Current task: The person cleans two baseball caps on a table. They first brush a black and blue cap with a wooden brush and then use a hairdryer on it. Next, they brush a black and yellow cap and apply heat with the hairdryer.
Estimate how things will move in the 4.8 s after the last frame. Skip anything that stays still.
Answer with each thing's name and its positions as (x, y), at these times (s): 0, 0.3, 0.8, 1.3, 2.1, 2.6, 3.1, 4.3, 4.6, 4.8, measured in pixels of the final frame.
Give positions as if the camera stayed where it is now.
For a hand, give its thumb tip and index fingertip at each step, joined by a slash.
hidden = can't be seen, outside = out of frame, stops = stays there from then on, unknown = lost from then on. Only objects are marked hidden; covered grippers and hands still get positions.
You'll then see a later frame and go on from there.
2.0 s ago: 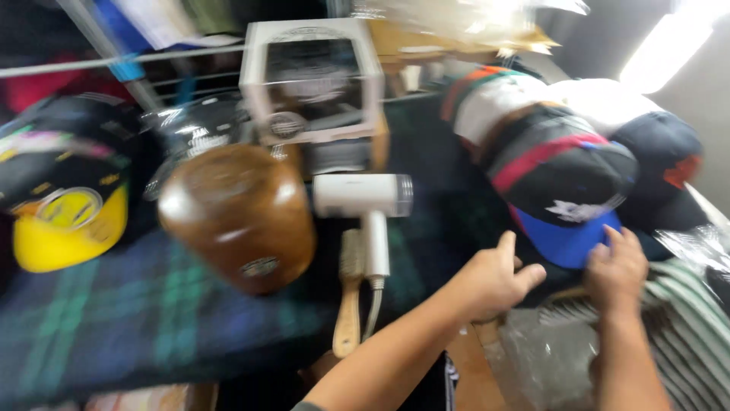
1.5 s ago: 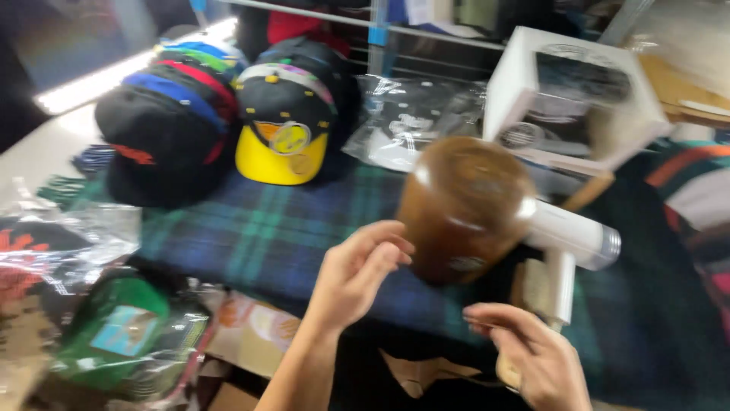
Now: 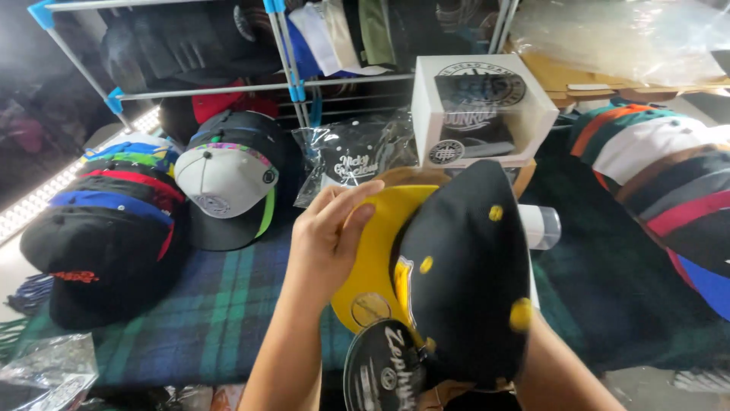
black cap with yellow brim: (439, 274) (413, 211) (399, 225) (399, 237) (431, 258) (431, 259) (427, 254) (426, 259) stops
left hand: (374, 209)/(381, 185) (358, 187)/(369, 176) (332, 209)/(340, 203) (332, 236)/(336, 221) (414, 348)/(398, 308) (376, 194)/(385, 172) (373, 186)/(390, 167) (417, 307)/(356, 223) (392, 313)/(360, 264) (383, 305)/(358, 269)
right hand: (467, 267)/(455, 222) (488, 186)/(493, 159) (463, 192)/(456, 179) (468, 185)/(460, 177) (509, 203)/(475, 187) (471, 181)/(442, 168) (474, 194)/(454, 177) (495, 227)/(475, 202) (500, 296)/(499, 263) (506, 322)/(504, 286)

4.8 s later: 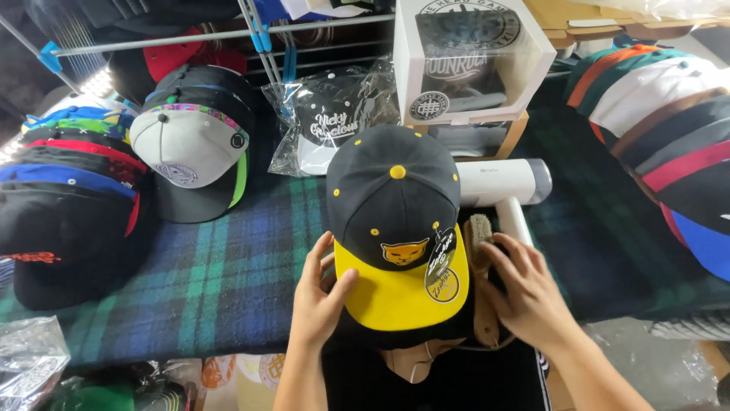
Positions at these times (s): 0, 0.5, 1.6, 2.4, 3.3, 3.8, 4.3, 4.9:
black cap with yellow brim: (397, 224) (396, 226) (396, 233) (396, 225) (395, 227) (399, 226) (388, 227) (395, 250)
wooden brush: (482, 280) (479, 279) (306, 164) (443, 159) (489, 277) (456, 150) (397, 127) (144, 243)
left hand: (353, 271)/(330, 234) (326, 243)/(334, 227) (343, 261)/(332, 227) (341, 259)/(331, 226) (343, 258)/(333, 229) (343, 256)/(336, 227) (337, 259)/(333, 227) (360, 281)/(361, 287)
right hand: (482, 282)/(481, 246) (467, 308)/(483, 242) (447, 180)/(414, 144) (505, 192)/(490, 165) (500, 329)/(498, 293) (498, 177)/(488, 161) (504, 122)/(487, 94) (325, 197)/(335, 191)

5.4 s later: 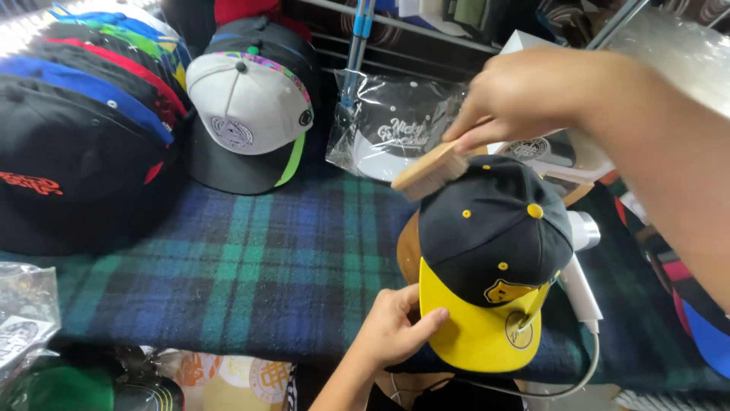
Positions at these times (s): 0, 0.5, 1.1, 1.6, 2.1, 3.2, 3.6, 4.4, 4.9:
black cap with yellow brim: (492, 260) (491, 260) (487, 268) (482, 281) (488, 264) (480, 263) (482, 261) (488, 260) (482, 259)
wooden brush: (439, 166) (586, 201) (523, 180) (458, 189) (538, 275) (577, 205) (573, 183) (473, 328) (488, 326)
left hand: (445, 310)/(441, 313) (446, 310)/(444, 312) (445, 308)/(446, 303) (442, 310)/(441, 304) (444, 307)/(447, 299) (441, 308)/(443, 298) (439, 309)/(442, 300) (375, 285)/(441, 294) (374, 286)/(436, 287)
right hand: (463, 148)/(455, 150) (598, 199)/(624, 216) (576, 204)/(564, 165) (512, 203)/(490, 190) (561, 303)/(544, 289) (588, 266)/(596, 229) (591, 229)/(592, 194) (518, 371)/(500, 334) (532, 363)/(515, 334)

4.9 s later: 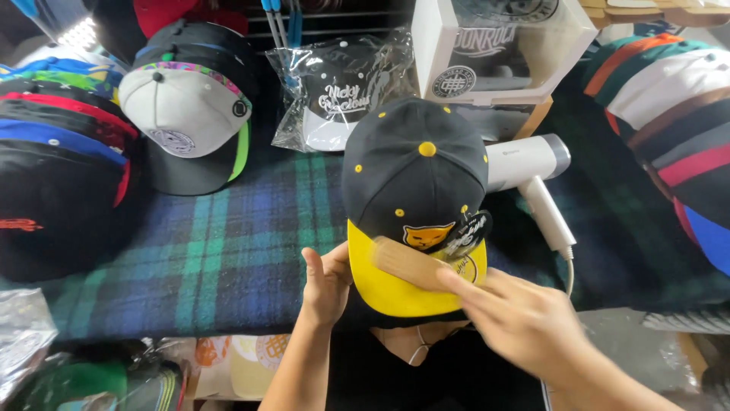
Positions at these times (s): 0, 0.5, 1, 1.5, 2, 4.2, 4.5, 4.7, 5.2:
wooden brush: (422, 269) (416, 316) (505, 224) (497, 258) (459, 232) (497, 244) (495, 238) (502, 231) (407, 265)
left hand: (304, 252)/(378, 242) (294, 256)/(374, 240) (323, 252)/(378, 239) (358, 257)/(373, 244) (356, 254)/(373, 244) (360, 256)/(378, 242) stops
right hand: (472, 298)/(445, 272) (466, 337)/(442, 309) (517, 278)/(518, 236) (518, 315)/(514, 281) (493, 266)/(478, 253) (489, 297)/(495, 259) (487, 301)/(506, 260) (493, 282)/(516, 239) (475, 272)/(431, 263)

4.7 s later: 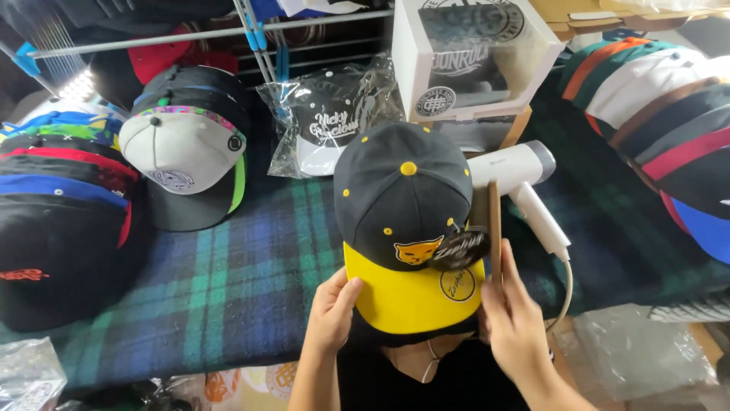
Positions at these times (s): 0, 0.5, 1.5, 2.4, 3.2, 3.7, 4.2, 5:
black cap with yellow brim: (406, 225) (402, 226) (406, 224) (407, 226) (413, 249) (406, 225) (410, 221) (404, 220)
wooden brush: (493, 240) (405, 282) (435, 253) (501, 257) (313, 216) (419, 112) (506, 252) (386, 282)
left hand: (359, 278)/(375, 267) (357, 278)/(373, 267) (358, 277)/(373, 266) (360, 277)/(376, 263) (361, 276)/(378, 271) (359, 276)/(376, 261) (361, 275)/(377, 267) (321, 271)/(376, 272)
right hand: (489, 290)/(508, 246) (469, 282)/(425, 277) (502, 247)/(466, 238) (521, 313)/(516, 264) (296, 212)/(353, 176) (462, 136)/(432, 107) (519, 296)/(523, 248) (449, 313)/(412, 281)

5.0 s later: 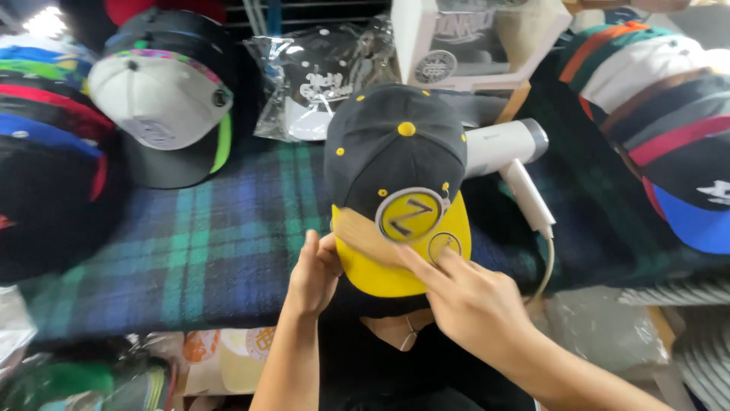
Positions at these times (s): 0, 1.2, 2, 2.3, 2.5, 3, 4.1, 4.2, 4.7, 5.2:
black cap with yellow brim: (398, 187) (401, 193) (405, 195) (405, 193) (405, 194) stops
wooden brush: (379, 244) (496, 253) stops
white hairdryer: (504, 152) (504, 152) (562, 153) (552, 156) (560, 147) (576, 136) (523, 53) (495, 39) (370, 23) (411, 4)
left hand: (311, 234)/(367, 239) (348, 241)/(369, 230) (354, 237)/(373, 234) (355, 239)/(374, 232) (357, 239)/(376, 235) stops
right hand: (438, 280)/(403, 246) (510, 254)/(507, 232) (553, 226)/(561, 189) (545, 233)/(555, 187) (551, 230)/(568, 180) (570, 228)/(607, 171) (556, 161)/(595, 95) (542, 154)/(575, 88) (456, 112)/(456, 52) (485, 99)/(493, 35)

